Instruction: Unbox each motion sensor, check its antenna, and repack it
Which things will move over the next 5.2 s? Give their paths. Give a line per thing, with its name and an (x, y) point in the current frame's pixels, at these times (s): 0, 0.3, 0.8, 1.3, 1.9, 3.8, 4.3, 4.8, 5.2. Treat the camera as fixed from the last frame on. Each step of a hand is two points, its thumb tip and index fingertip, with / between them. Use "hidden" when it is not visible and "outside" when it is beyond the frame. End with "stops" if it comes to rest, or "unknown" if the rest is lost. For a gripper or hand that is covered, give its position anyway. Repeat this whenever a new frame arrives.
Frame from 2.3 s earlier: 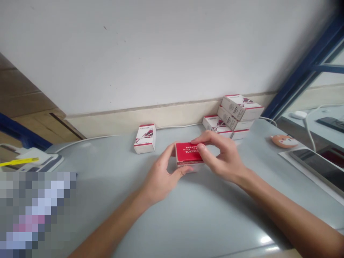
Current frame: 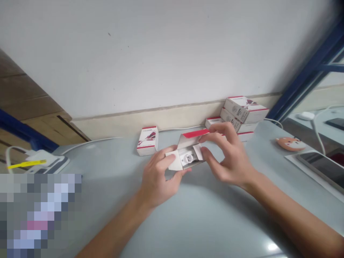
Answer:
red and white cardboard sensor box: (188, 154) (187, 152) (187, 151) (179, 150) (174, 154) (170, 150) (162, 155) (162, 165) (166, 165)
white rectangular mounting plate: (187, 158) (187, 159) (186, 155) (209, 129) (197, 159) stops
left hand: (187, 167)/(177, 159) (185, 165)/(178, 160) (186, 165)/(177, 158) (182, 161)/(169, 153) (182, 161)/(177, 154) (176, 156)/(173, 146) (174, 156)/(171, 146) (175, 157)/(172, 146) (179, 161)/(177, 154)
right hand: (207, 150)/(203, 146) (201, 155)/(197, 151) (196, 157)/(188, 151) (216, 131)/(217, 132) (206, 150)/(200, 148) (209, 146)/(210, 159) unknown

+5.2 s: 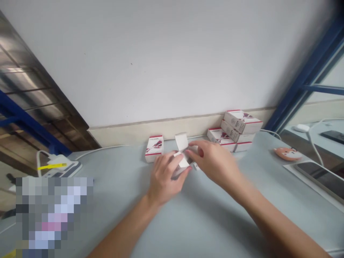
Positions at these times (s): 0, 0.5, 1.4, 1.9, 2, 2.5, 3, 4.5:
red and white cardboard sensor box: (181, 161) (182, 163) (176, 155) (177, 153) (177, 152) (183, 151) stops
white motion sensor with antenna: hidden hidden hidden hidden (222, 137) (209, 146) (190, 154) (193, 173)
clear plastic bag: hidden hidden hidden hidden (220, 138) (210, 145) (192, 151) (209, 144)
left hand: (186, 166)/(185, 158) (188, 168)/(185, 160) (181, 163)/(165, 136) (173, 155)/(173, 141) (171, 154)/(173, 147) (177, 156)/(179, 149) (188, 158)/(184, 153) (196, 173)/(196, 160)

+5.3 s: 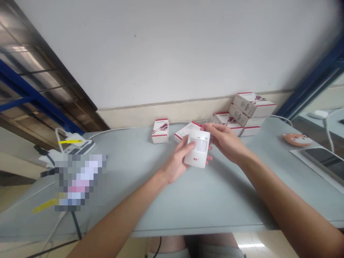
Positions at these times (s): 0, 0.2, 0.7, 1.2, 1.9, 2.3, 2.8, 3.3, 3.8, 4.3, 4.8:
white motion sensor with antenna: (197, 148) (195, 144) (202, 156) (205, 158) (197, 156) (195, 153) (200, 154) stops
left hand: (195, 141)/(203, 134) (187, 134)/(204, 135) (193, 146)/(210, 152) (195, 147)/(213, 156) (189, 149)/(204, 150) (188, 147)/(203, 149) (192, 145)/(208, 155) (192, 148)/(208, 155) (191, 150)/(208, 155) (191, 149)/(207, 155) (191, 149)/(205, 153)
right hand: (204, 124)/(204, 137) (205, 120)/(201, 131) (255, 98)/(250, 101) (269, 94)/(275, 100) (247, 100)/(239, 104) (222, 110)/(230, 98) (242, 109)/(247, 96) (242, 105)/(249, 99) (240, 105)/(251, 99) (240, 108)/(249, 101) (239, 108)/(247, 103)

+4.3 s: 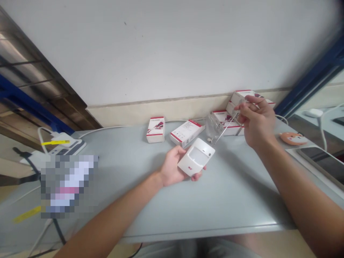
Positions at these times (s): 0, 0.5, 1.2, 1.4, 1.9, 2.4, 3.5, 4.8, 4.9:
white motion sensor with antenna: (196, 158) (196, 157) (193, 155) (190, 153) (188, 152) (187, 150) (174, 136) (181, 142) (183, 143)
clear plastic bag: (213, 126) (213, 126) (213, 126) (213, 126) (213, 126) (213, 126) (217, 121) (225, 111) (226, 110)
left hand: (187, 150)/(203, 156) (187, 150)/(202, 153) (186, 148)/(201, 152) (182, 147)/(199, 150) (180, 147)/(196, 150) (179, 144)/(194, 147) (174, 130)/(175, 128) (182, 135)/(183, 133) (184, 136)/(185, 134)
right hand: (239, 107)/(248, 100) (237, 107)/(246, 102) (223, 112)/(224, 115) (212, 118)/(214, 123) (200, 135)/(203, 138) (199, 134)/(196, 134) (218, 126)/(218, 126) unknown

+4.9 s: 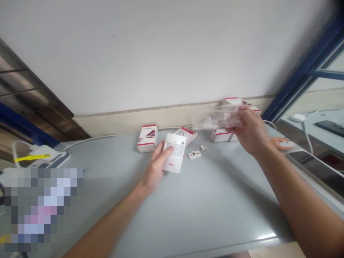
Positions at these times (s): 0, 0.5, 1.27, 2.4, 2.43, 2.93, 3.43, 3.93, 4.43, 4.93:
white motion sensor with antenna: (174, 153) (183, 165) (184, 166) (188, 159) (189, 160) (190, 159) (191, 161) (192, 161) (191, 161) (170, 146)
clear plastic bag: (216, 118) (213, 135) (204, 139) (194, 136) (194, 137) (193, 143) (193, 152) (192, 157) (190, 159) (172, 149)
left hand: (174, 146)/(177, 143) (181, 157)/(189, 154) (184, 157)/(188, 147) (188, 165)/(188, 153) (188, 165)/(187, 153) (190, 169)/(187, 156) (194, 180)/(190, 150) (196, 180)/(192, 153) (199, 178)/(194, 155) (167, 139)/(171, 138)
right hand: (233, 113)/(235, 114) (225, 116)/(223, 123) (217, 119)/(209, 124) (195, 168)/(193, 158) (195, 169)/(193, 159) (197, 168)/(193, 158) (196, 176)/(193, 164) (196, 179)/(191, 167) (195, 178)/(189, 173) (190, 163)/(198, 165)

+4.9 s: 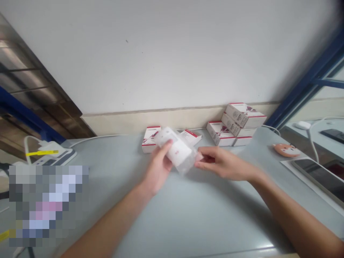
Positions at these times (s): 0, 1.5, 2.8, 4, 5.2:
red and white cardboard sensor box: (191, 137) (191, 137) (191, 137) (177, 149) (182, 149)
white motion sensor with antenna: (175, 148) (180, 146) (178, 148) (203, 123) (200, 126)
clear plastic bag: (178, 150) (183, 146) (178, 148) (205, 122) (201, 124)
left hand: (173, 141)/(176, 140) (184, 150)/(171, 142) (170, 141)/(181, 151) (173, 160)/(178, 144) (180, 160)/(184, 147)
right hand: (195, 165)/(203, 168) (201, 143)/(205, 147) (192, 158)/(188, 142) (202, 137)/(205, 127) (202, 137)/(211, 120)

